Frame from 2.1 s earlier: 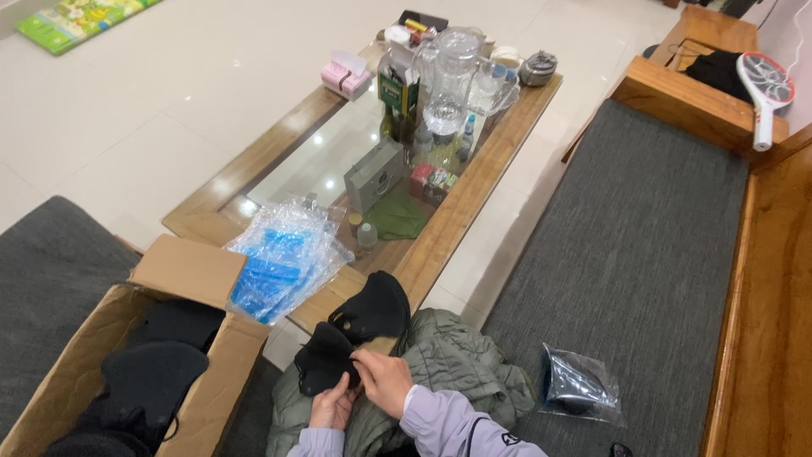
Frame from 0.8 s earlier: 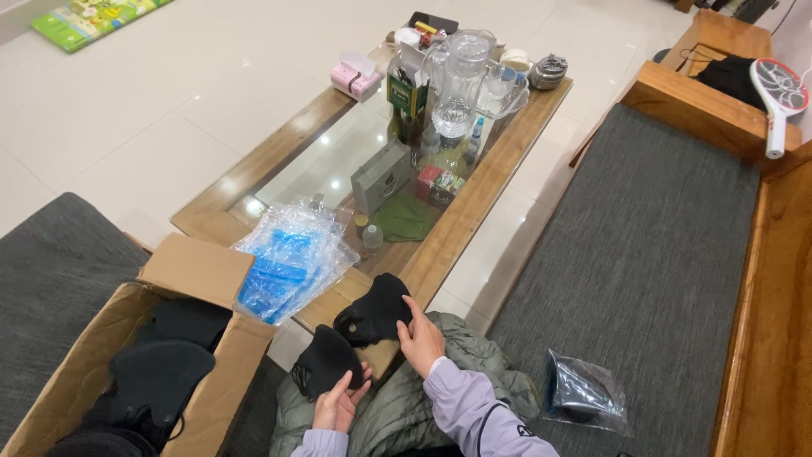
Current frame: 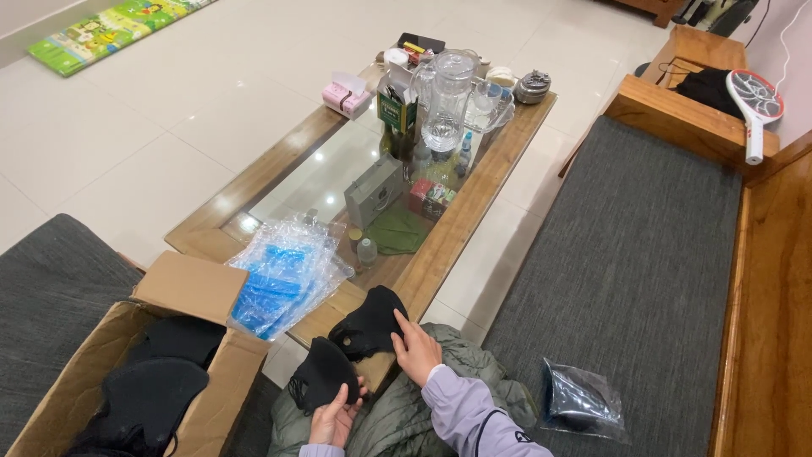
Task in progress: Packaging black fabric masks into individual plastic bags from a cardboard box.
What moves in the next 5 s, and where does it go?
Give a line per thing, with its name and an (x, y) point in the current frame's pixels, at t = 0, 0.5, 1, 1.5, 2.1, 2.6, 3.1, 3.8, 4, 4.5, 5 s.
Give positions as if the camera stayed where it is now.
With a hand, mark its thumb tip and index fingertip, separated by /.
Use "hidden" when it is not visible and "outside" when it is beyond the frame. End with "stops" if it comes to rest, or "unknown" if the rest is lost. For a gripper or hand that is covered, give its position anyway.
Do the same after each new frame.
black fabric mask: hidden hidden hidden hidden (330, 370) (334, 365) (353, 325) (373, 320) stops
right hand: (394, 334)/(395, 308) (393, 334)/(396, 308) (385, 342)/(386, 320) (357, 379)/(363, 380) (359, 377)/(355, 368) (356, 380)/(356, 374) (376, 336)/(380, 335) (395, 328)/(399, 321) (396, 327)/(400, 315) (397, 328)/(401, 309) (396, 326)/(399, 305)

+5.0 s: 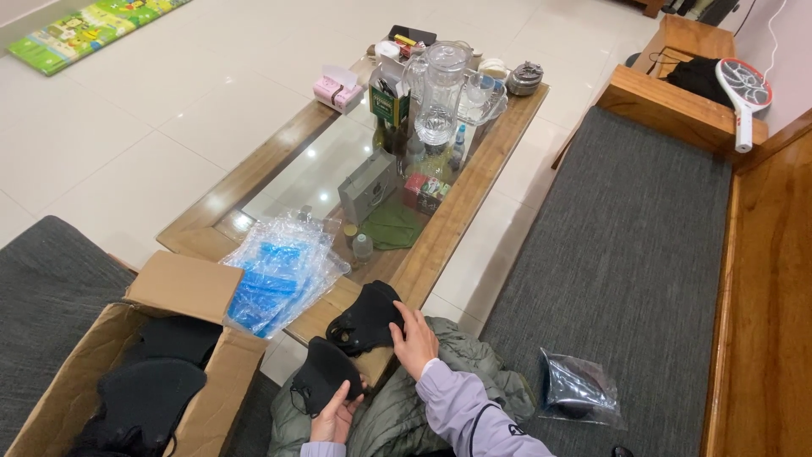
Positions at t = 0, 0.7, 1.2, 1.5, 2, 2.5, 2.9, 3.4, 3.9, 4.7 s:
black fabric mask: hidden hidden (325, 369) (329, 362) (341, 334) (371, 314) stops
right hand: (392, 322)/(395, 301) (353, 373)/(351, 358) (352, 378)/(353, 372) (355, 373)/(354, 366) (366, 343)/(369, 337) (391, 324)/(397, 319) (390, 325)/(395, 304) (389, 327)/(392, 306) (389, 327)/(392, 305) (353, 376)/(352, 366)

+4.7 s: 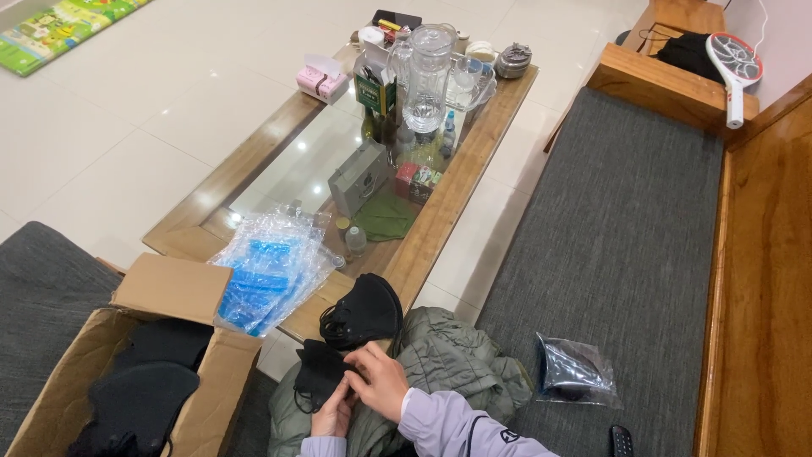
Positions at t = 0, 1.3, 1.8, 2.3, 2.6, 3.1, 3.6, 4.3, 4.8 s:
black fabric mask: (322, 366) (356, 313) stops
left hand: (347, 378)/(351, 369) (347, 377)/(340, 366) (347, 377)/(347, 373) (349, 378)/(350, 374) (348, 379)/(338, 364) (349, 380)/(342, 367) (351, 380)/(334, 363) (345, 376)/(343, 370) (346, 377)/(344, 374)
right hand: (347, 372)/(346, 362) (385, 317)/(388, 318) (388, 319)/(390, 300) (389, 319)/(388, 300) (389, 319)/(388, 300) (389, 318)/(381, 302) (388, 318)/(382, 302) (344, 370)/(344, 358) (347, 370)/(346, 368)

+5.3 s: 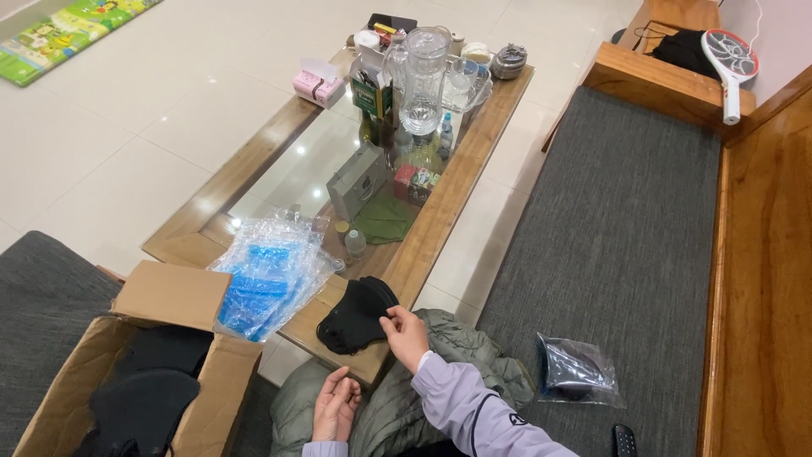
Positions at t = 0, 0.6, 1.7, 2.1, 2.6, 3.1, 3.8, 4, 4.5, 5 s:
stack of black fabric masks: (359, 315) (358, 315) (346, 341) (358, 349) (359, 346) (362, 345) (349, 355) (345, 362) (351, 355) (387, 335)
left hand: (346, 378)/(348, 366) (346, 377)/(348, 365) (336, 355)/(300, 323) (345, 376)/(348, 332) (347, 362)/(353, 339) (348, 365)/(353, 338) (318, 349)/(320, 336) (325, 355)/(334, 343) (310, 349)/(344, 332) (298, 294)/(282, 267)
right hand: (382, 319)/(384, 316) (388, 316)/(390, 299) (365, 339)/(371, 320) (372, 358)/(361, 336) (369, 354)/(361, 331) (369, 350)/(363, 335) (356, 359)/(351, 338) (353, 367)/(348, 351) (353, 363)/(351, 333) (395, 337)/(393, 318)

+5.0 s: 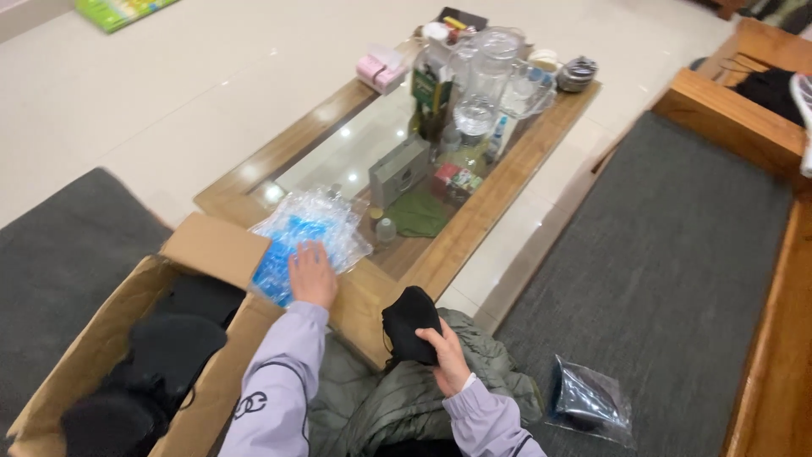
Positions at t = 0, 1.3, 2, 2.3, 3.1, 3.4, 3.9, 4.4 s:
stack of black fabric masks: (411, 325) (427, 315) (409, 314) (420, 309) (413, 311) (410, 315) (409, 317) (401, 324)
clear plastic bag with blue strip: (304, 241) (365, 292) (363, 290) (364, 291) (362, 293) (362, 292) (357, 299) (356, 297)
left hand: (330, 269)/(320, 240) (364, 321)/(366, 302) (380, 307)/(379, 304) (379, 312)/(391, 294) (379, 314)/(390, 294) (378, 313)/(389, 296) (378, 314)/(380, 302) (373, 310)/(374, 305)
right hand: (418, 328)/(418, 310) (431, 320)/(432, 306) (407, 318)/(414, 300) (418, 313)/(423, 299) (408, 315)/(415, 302) (408, 315)/(417, 302) (413, 314)/(428, 301) (407, 322)/(405, 313)

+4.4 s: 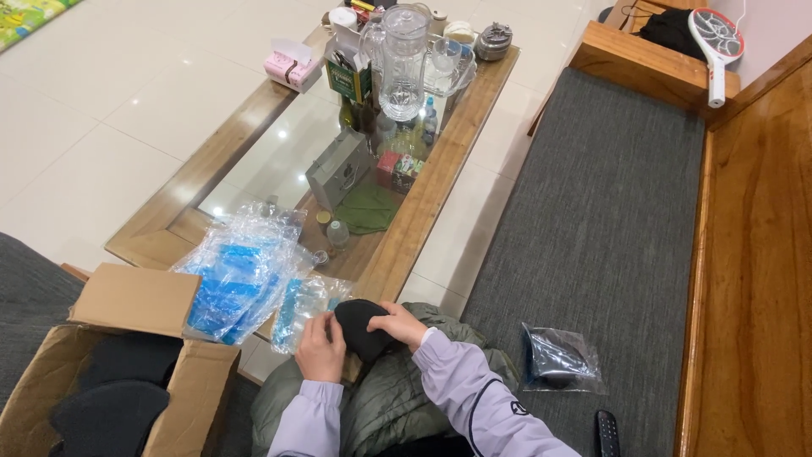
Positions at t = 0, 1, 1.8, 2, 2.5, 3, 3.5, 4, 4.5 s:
stack of black fabric masks: (363, 328) (370, 311) (350, 327) (363, 328) (343, 348) (326, 339) (355, 327) (360, 322) (362, 329)
clear plastic bag with blue strip: (311, 311) (349, 297) (349, 326) (362, 326) (342, 346) (333, 334) (352, 324) (356, 322) (358, 329)
left hand: (332, 319)/(332, 315) (348, 337)/(306, 326) (350, 338)/(356, 326) (313, 346)/(314, 327) (336, 349)/(342, 335) (320, 341)/(334, 327) (337, 345)/(312, 300) (339, 336)/(331, 324) (336, 332)/(338, 321)
right hand: (368, 325)/(365, 315) (371, 301)/(378, 296) (355, 324)/(357, 306) (366, 328)/(360, 308) (356, 335)/(354, 319) (352, 336)/(381, 296) (363, 332)/(357, 305) (362, 332)/(360, 311) (364, 339)/(362, 309)

